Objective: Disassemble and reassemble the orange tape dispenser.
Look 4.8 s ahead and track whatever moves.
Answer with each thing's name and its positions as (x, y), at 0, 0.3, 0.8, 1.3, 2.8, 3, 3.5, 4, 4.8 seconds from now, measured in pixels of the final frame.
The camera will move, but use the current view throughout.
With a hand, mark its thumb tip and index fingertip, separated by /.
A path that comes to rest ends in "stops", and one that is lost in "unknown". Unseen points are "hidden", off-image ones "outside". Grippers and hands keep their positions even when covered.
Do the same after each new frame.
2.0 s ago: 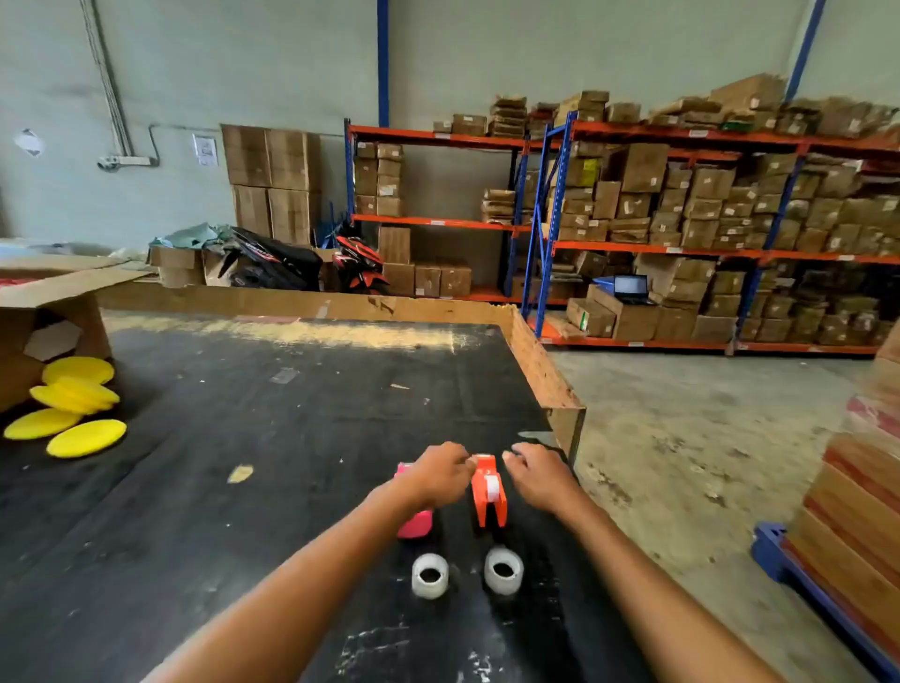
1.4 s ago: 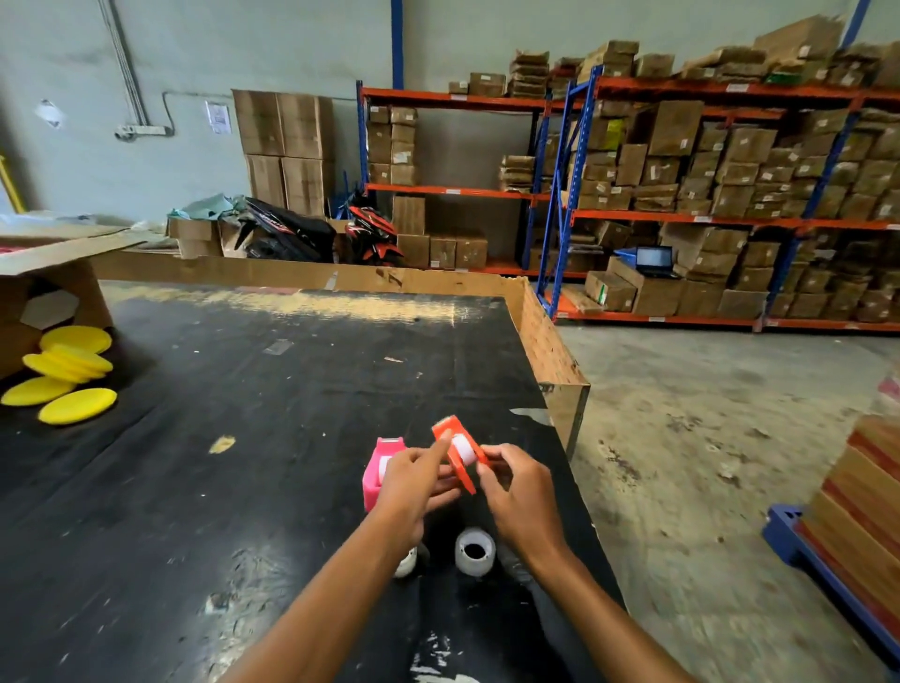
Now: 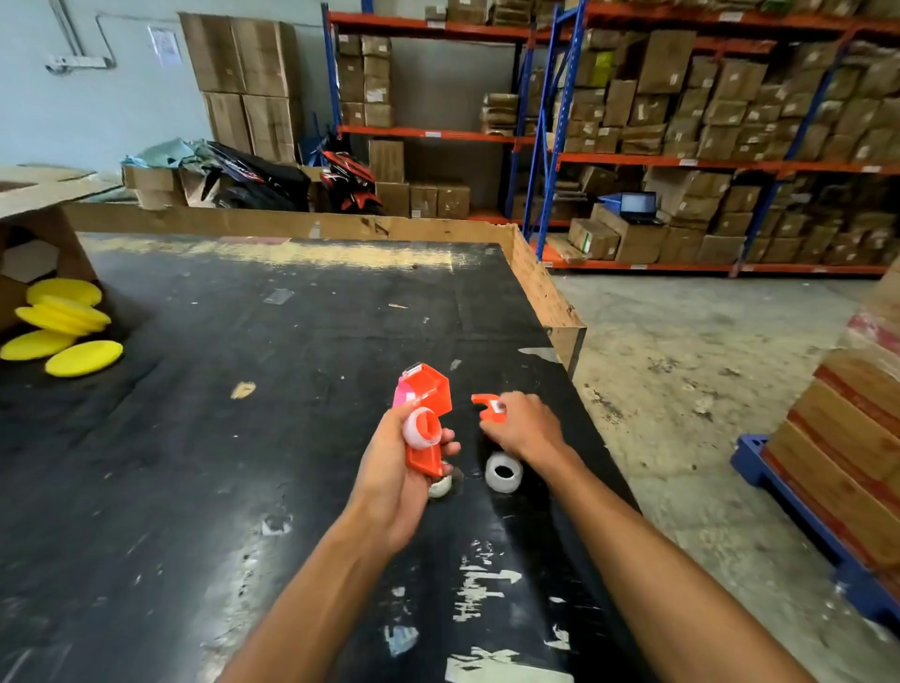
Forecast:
orange tape dispenser body: (425, 417) (400, 419) (461, 411) (427, 442) (452, 434) (433, 436) (419, 433) (446, 429) (446, 420)
orange dispenser side cover: (491, 407) (494, 418) (494, 418) (494, 418) (494, 418) (501, 421) (481, 410) (473, 419) (481, 422)
white tape core: (422, 428) (398, 433) (454, 440) (532, 511) stops
clear tape roll: (503, 472) (503, 472) (503, 472) (503, 472) (448, 456) (430, 452) (421, 447) (449, 447) (458, 447)
left hand: (420, 405)/(443, 414) (384, 407)/(412, 420) (446, 413)/(487, 424) (420, 420)/(446, 451) (453, 423)/(471, 439) (436, 424)/(450, 443) (420, 421)/(438, 437) (447, 417)/(470, 437) (446, 412)/(480, 434)
right hand: (485, 414)/(493, 405) (465, 392)/(466, 396) (440, 451)/(445, 422) (505, 521)/(532, 502) (459, 474)/(451, 427) (490, 398)/(494, 407) (470, 404)/(480, 396) (463, 427)/(466, 397) (460, 430)/(470, 397)

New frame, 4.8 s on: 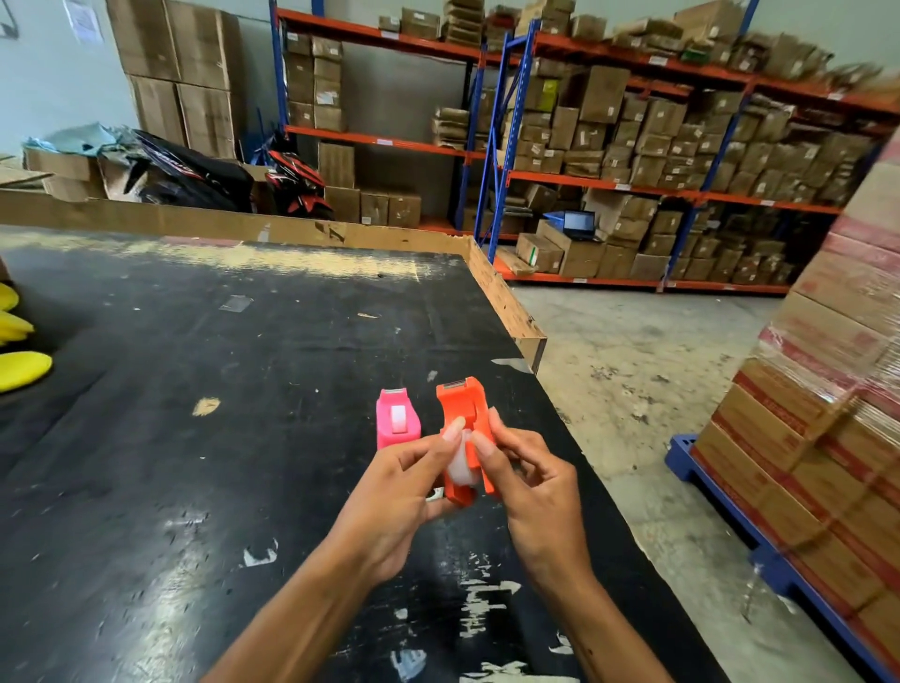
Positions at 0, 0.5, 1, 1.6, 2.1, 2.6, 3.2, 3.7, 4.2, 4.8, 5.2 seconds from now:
orange tape dispenser body: (458, 435) (455, 432) (459, 429) (459, 429) (453, 434) (455, 438) (456, 433) (453, 434) (450, 422) (440, 417) (461, 397)
orange dispenser side cover: (484, 435) (481, 432) (484, 432) (485, 430) (479, 438) (480, 444) (481, 437) (478, 439) (476, 425) (467, 421) (484, 400)
clear tape roll: (461, 460) (457, 454) (459, 452) (456, 452) (453, 458) (454, 463) (454, 455) (453, 456) (452, 438) (443, 438) (467, 410)
left hand: (460, 427)/(488, 448) (451, 403)/(473, 410) (455, 413)/(470, 404) (456, 412)/(473, 410) (452, 416)/(465, 408) (455, 419)/(471, 407) (459, 412)/(470, 405) (454, 410)/(472, 394) (447, 401)/(466, 390) (438, 401)/(455, 389) (438, 382)/(449, 381)
right hand: (476, 445)/(480, 411) (477, 441)/(484, 403) (483, 442)/(475, 410) (480, 440)/(471, 414) (475, 404)/(469, 374) (475, 409)/(465, 379) (476, 401)/(467, 374) (473, 402)/(463, 373) (479, 395)/(461, 371) (469, 402)/(443, 398) (483, 387)/(475, 367)

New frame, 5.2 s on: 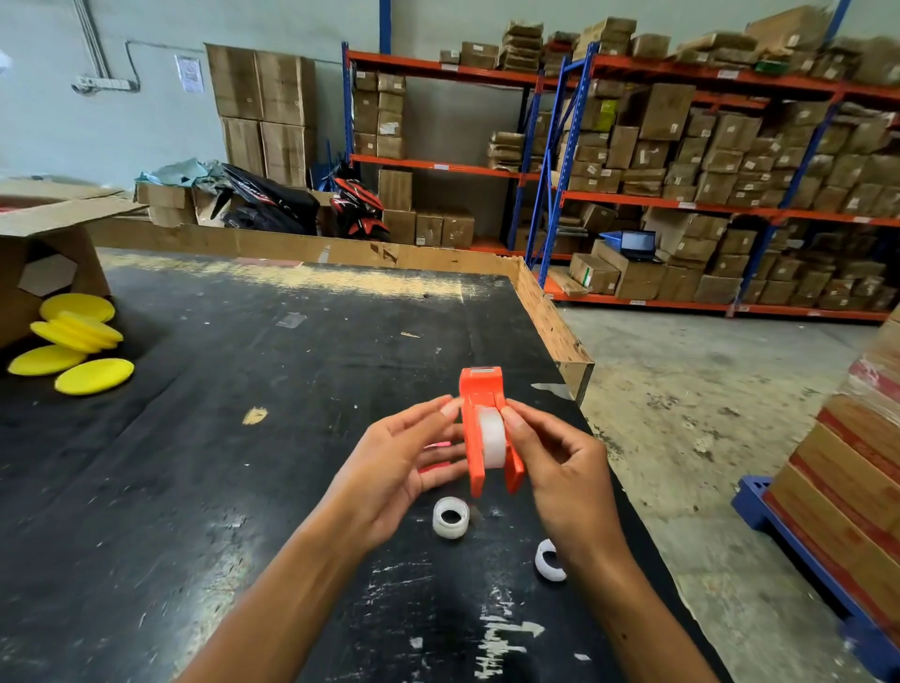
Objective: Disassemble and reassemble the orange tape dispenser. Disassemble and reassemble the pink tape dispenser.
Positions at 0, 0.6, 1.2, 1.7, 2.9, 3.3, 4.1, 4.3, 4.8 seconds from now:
orange tape dispenser body: (484, 424) (476, 420) (469, 420) (470, 438) (484, 455) (481, 454) (515, 421) (509, 422) (508, 433)
orange dispenser side cover: (508, 428) (499, 425) (490, 428) (491, 455) (499, 462) (497, 458) (524, 428) (514, 430) (511, 442)
clear tape roll: (491, 437) (479, 431) (470, 435) (474, 453) (476, 466) (476, 462) (514, 435) (505, 434) (503, 442)
left hand: (460, 407)/(474, 406) (458, 421)/(476, 406) (452, 429)/(465, 407) (467, 463)/(473, 425) (486, 507)/(484, 444) (493, 499)/(478, 439) (540, 472)/(538, 441) (517, 472)/(522, 446) (513, 476)/(518, 457)
right hand: (505, 415)/(499, 394) (505, 412)/(478, 406) (489, 419)/(479, 394) (469, 417)/(467, 426) (508, 390)/(506, 402) (524, 390)/(495, 406) (535, 420)/(517, 417) (525, 421)/(506, 423) (524, 436)/(505, 444)

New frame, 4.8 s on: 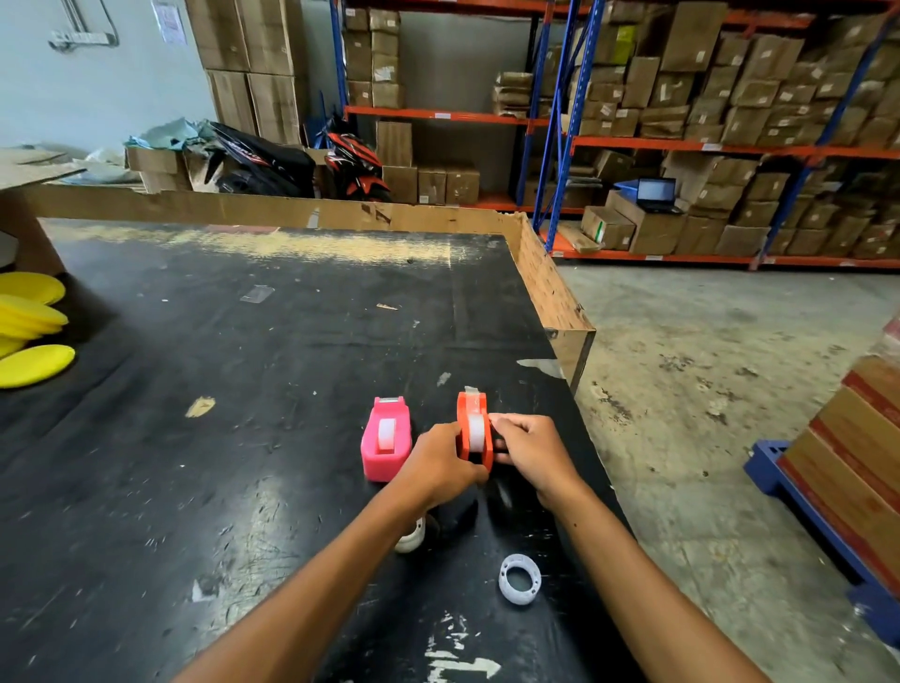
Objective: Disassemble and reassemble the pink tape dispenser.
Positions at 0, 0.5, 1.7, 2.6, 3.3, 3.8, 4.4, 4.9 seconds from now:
orange tape dispenser body: (474, 428) (465, 434) (440, 434) stops
white tape core: (387, 434) hidden (382, 427) (368, 445) (376, 541) (413, 613) (416, 605) (416, 605)
clear tape roll: (411, 535) (411, 535) (411, 535) (411, 535) (411, 535) (411, 535) (390, 495) (376, 483)
small clear plastic spindle: hidden hidden hidden (357, 446) (335, 501) (317, 525) (311, 522) (340, 481)
left hand: (480, 476)/(488, 452) (423, 437)/(437, 410) (397, 467)/(376, 447) (354, 442)/(376, 458) (329, 486)/(343, 493) (308, 513)/(325, 516) (302, 509)/(319, 517) (325, 471)/(351, 469)
right hand: (497, 427)/(476, 436) (480, 393)/(470, 385) (390, 431)/(393, 423) (358, 454)/(353, 401) (377, 552)/(370, 495) (375, 591)/(394, 567) (367, 525)/(372, 478) (357, 516)/(354, 465)

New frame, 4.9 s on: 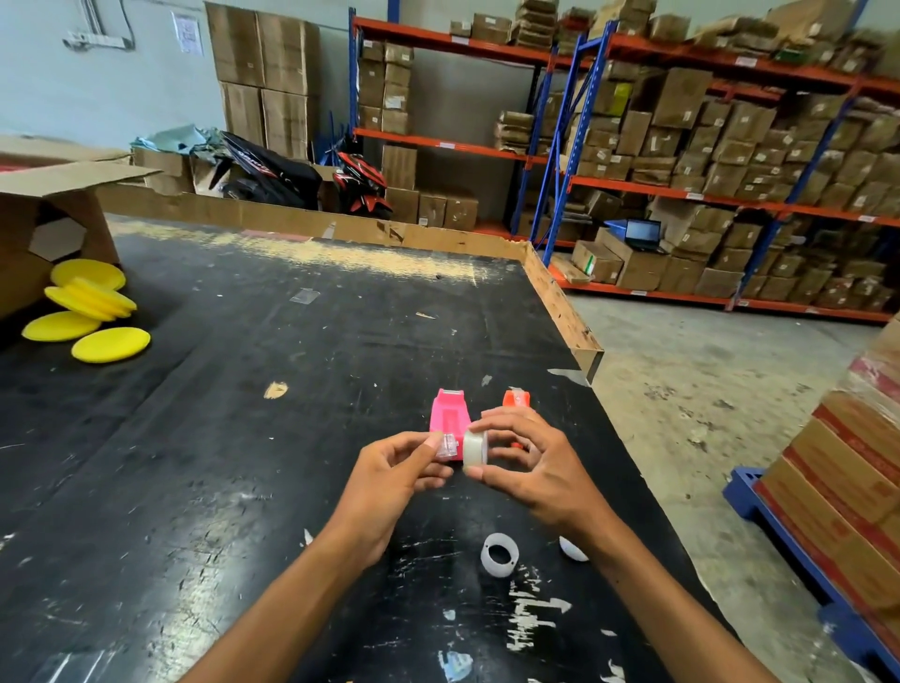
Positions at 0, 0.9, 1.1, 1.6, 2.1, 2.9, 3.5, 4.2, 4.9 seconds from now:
clear tape roll: (475, 449) (477, 443) (480, 443) (478, 441) (458, 426) (451, 414) stops
small clear plastic spindle: (449, 445) (467, 443) (473, 443) (485, 441) hidden hidden hidden hidden hidden
left hand: (440, 435)/(453, 438) (462, 440)/(473, 424) (463, 439)/(479, 436) (461, 438)/(484, 439) (441, 428)/(462, 443) (433, 418)/(445, 425) (434, 417)/(443, 424) (435, 416)/(441, 416) (433, 418)/(440, 413)
right hand: (467, 472)/(467, 430) (474, 474)/(484, 417) (476, 473)/(489, 415) (471, 467)/(487, 394) (448, 440)/(461, 416) (448, 414)/(453, 413) (447, 421)/(446, 423) (447, 401)/(451, 401) (444, 392)/(447, 388)

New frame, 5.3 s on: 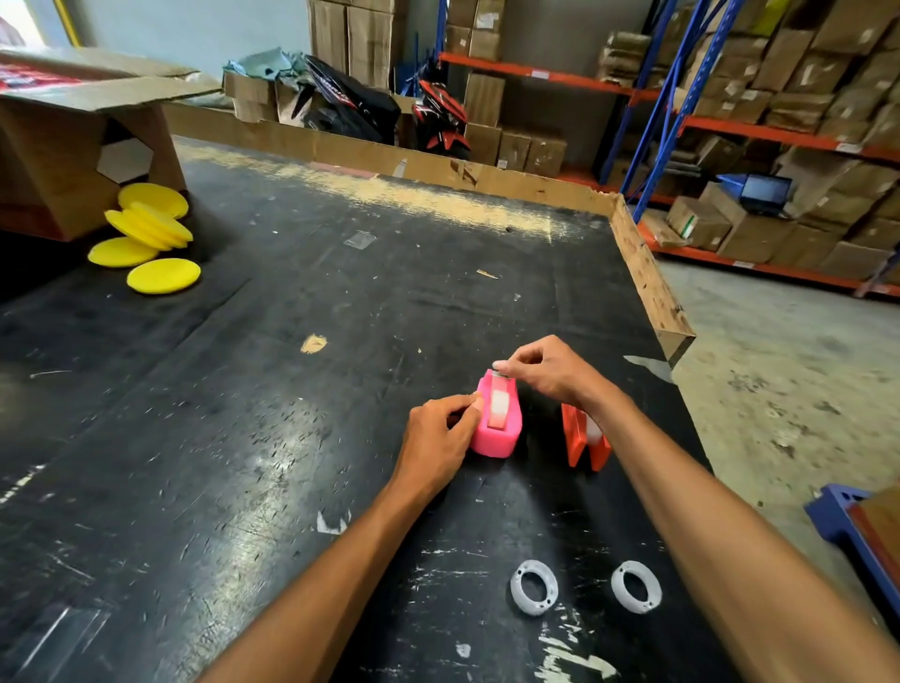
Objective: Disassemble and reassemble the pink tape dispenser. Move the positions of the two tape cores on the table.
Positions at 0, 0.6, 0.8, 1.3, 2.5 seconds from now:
white tape core: (636, 587) (636, 587) (636, 587) (636, 587) (427, 423)
white tape core: (533, 587) (533, 587) (533, 587) (533, 587) (376, 414)
left hand: (478, 403)/(487, 399) (496, 402)/(505, 399) (497, 402)/(508, 402) (534, 480)/(535, 465) (384, 416)/(382, 394)
right hand: (492, 364)/(499, 381) (534, 385)/(522, 391) (541, 388)/(528, 401) (608, 494)/(609, 494) (420, 424)/(440, 414)

